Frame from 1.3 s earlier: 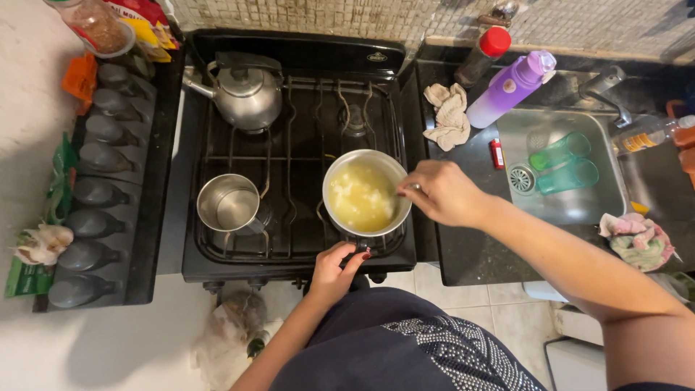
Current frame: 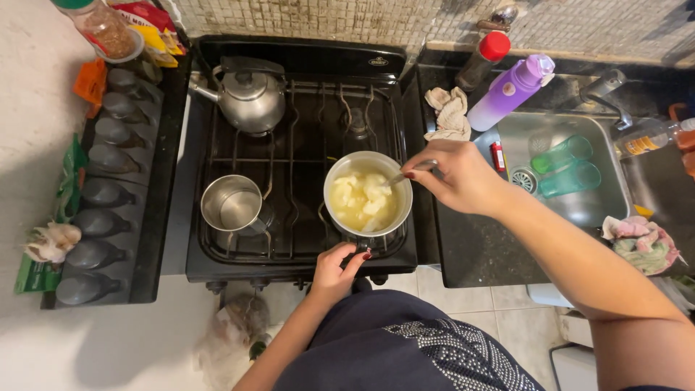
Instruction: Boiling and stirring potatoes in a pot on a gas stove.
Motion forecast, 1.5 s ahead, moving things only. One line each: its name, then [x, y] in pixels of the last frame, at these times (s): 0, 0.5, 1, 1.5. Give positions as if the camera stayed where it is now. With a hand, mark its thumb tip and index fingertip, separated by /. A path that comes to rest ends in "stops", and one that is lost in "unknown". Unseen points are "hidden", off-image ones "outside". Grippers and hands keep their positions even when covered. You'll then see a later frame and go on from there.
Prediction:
metal spoon: [400, 177] [390, 196] [380, 175] [375, 165]
right hand: [411, 175]/[409, 170] [394, 196]/[391, 192] [397, 170]/[390, 168] [390, 164]/[387, 161]

